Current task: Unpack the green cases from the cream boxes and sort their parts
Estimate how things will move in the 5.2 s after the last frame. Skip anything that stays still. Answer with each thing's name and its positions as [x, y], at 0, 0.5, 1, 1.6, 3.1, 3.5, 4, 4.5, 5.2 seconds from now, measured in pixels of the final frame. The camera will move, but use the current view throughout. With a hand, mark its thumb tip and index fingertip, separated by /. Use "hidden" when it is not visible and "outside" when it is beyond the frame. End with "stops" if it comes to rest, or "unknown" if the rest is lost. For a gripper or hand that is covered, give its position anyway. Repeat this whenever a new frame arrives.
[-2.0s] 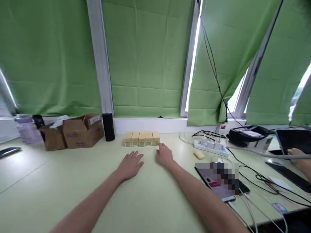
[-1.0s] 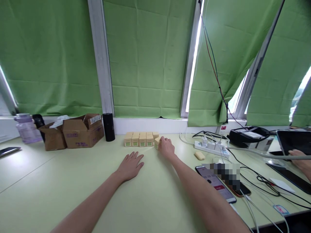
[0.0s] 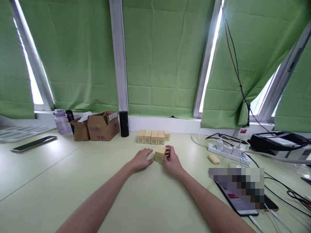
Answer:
left hand: [153, 161]/[154, 152] [153, 165]/[156, 152] [143, 160]/[149, 155] [147, 163]/[153, 157] [155, 156]/[159, 151] [157, 156]/[161, 152] [157, 158]/[161, 151] [156, 158]/[158, 149] [155, 157]/[160, 147]
right hand: [163, 158]/[165, 148] [161, 162]/[162, 150] [170, 155]/[168, 151] [168, 156]/[167, 150] [163, 158]/[164, 146] [164, 159]/[162, 150] [163, 158]/[163, 149] [165, 155]/[165, 147] [165, 158]/[155, 151]

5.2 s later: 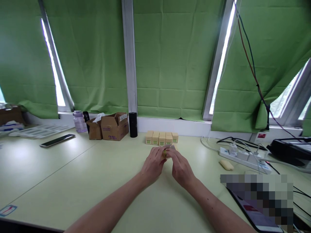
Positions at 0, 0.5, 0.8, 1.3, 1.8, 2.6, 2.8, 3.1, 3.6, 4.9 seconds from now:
cream cardboard box: [166, 153] [166, 153] [166, 154] [166, 152] [165, 150] [157, 147] [158, 145] [159, 146] [165, 149] [168, 148]
green case: hidden [167, 155] [168, 156] [170, 154] [176, 152] [172, 159] [172, 161] stops
clear plastic cover: hidden hidden hidden hidden [172, 153] [172, 165] stops
left hand: [164, 158]/[168, 148] [164, 160]/[168, 147] [164, 161]/[169, 147] [164, 160]/[169, 146] [161, 157]/[165, 144] [157, 147]/[155, 139] [154, 145]/[155, 140] [154, 145]/[156, 143] [158, 147]/[162, 142] [167, 159]/[165, 142]
right hand: [174, 160]/[164, 153] [174, 154]/[170, 154] [171, 157]/[169, 158] [172, 153]/[173, 154] [179, 146]/[181, 150] [174, 153]/[174, 157] [173, 155]/[173, 158] [173, 155]/[172, 155] [169, 153]/[167, 152] [173, 150]/[171, 147]

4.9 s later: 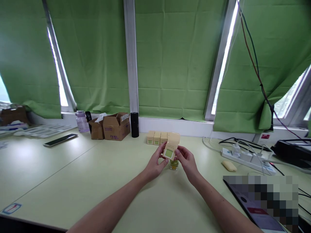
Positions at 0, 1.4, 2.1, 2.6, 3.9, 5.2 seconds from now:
cream cardboard box: [171, 148] [172, 147] [172, 148] [174, 148] [170, 144] [131, 145]
left hand: [170, 159]/[168, 142] [164, 153]/[167, 147] [167, 154]/[167, 148] [167, 152]/[169, 151] [163, 149]/[162, 149] [130, 143]/[126, 144]
right hand: [176, 150]/[174, 148] [177, 148]/[176, 148] [175, 151]/[170, 150] [176, 148]/[173, 147] [176, 150]/[176, 145] [179, 156]/[179, 153]

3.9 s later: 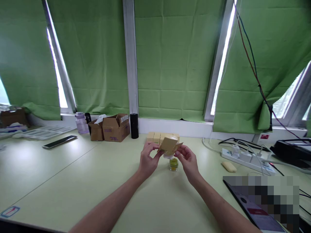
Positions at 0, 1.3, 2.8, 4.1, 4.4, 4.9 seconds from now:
cream cardboard box: [169, 146] [131, 146] [131, 151] stops
green case: [174, 162] [174, 162] [174, 156] [166, 157] stops
clear plastic cover: [173, 168] [173, 168] [174, 160] [170, 159] stops
left hand: [162, 150]/[161, 150] [129, 144]/[125, 146] [162, 153]/[164, 150] [163, 155]/[162, 156] [161, 155]/[162, 157] [160, 156]/[161, 158]
right hand: [175, 151]/[176, 146] [178, 157]/[178, 154] [174, 160]/[174, 154] [167, 163]/[170, 149] [167, 163]/[170, 150] [167, 163]/[168, 151]

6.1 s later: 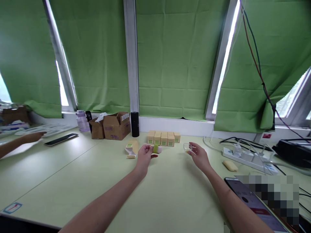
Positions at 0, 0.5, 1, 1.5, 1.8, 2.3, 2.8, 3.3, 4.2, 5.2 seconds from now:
green case: [155, 149] [156, 150] [157, 151] [161, 156] [163, 157] [173, 150] [168, 154] [165, 156] [164, 157] [166, 155]
clear plastic cover: [187, 148] [188, 154] stops
white insert: [159, 150] [161, 151] [161, 151] [165, 156] [167, 158] [170, 157] [172, 156] [169, 158] [168, 158] [171, 156]
left hand: [154, 144]/[153, 148] [156, 146]/[154, 150] [156, 148]/[155, 151] [160, 155]/[158, 157] [163, 154]/[160, 157] [159, 148]/[158, 154] [164, 153]/[163, 149] [168, 157]/[169, 152] [165, 160]/[169, 155] [169, 160]/[169, 154]
right hand: [189, 151]/[189, 143] [191, 156]/[189, 150] [191, 155]/[191, 146] [170, 163]/[162, 153] [170, 161]/[165, 154] [177, 151]/[175, 152] [171, 157]/[170, 153] [171, 160]/[167, 153] [171, 161]/[165, 155] [171, 158]/[169, 155]

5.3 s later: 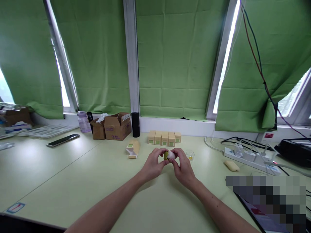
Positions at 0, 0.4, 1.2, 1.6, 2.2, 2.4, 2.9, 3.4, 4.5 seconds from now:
green case: [166, 155] [166, 154] [163, 150] [162, 150] [162, 150] [162, 150] [165, 152] [169, 156] [172, 157]
white insert: [171, 156] [180, 149] [182, 146] [177, 152] [176, 155] [174, 155] [174, 155] hidden hidden
left hand: [169, 161]/[169, 153] [165, 157]/[165, 149] [162, 154]/[161, 145] [161, 154]/[160, 145] [161, 154]/[160, 145] [162, 154]/[160, 145] [166, 153]/[163, 151] [166, 154]/[169, 164] [168, 158]/[169, 154]
right hand: [172, 157]/[170, 154] [184, 147]/[179, 149] [180, 148]/[182, 139] [182, 155]/[175, 148] [181, 157]/[175, 150] [180, 155]/[174, 147] [169, 163]/[170, 149] [169, 162]/[170, 151] [172, 162]/[171, 152]

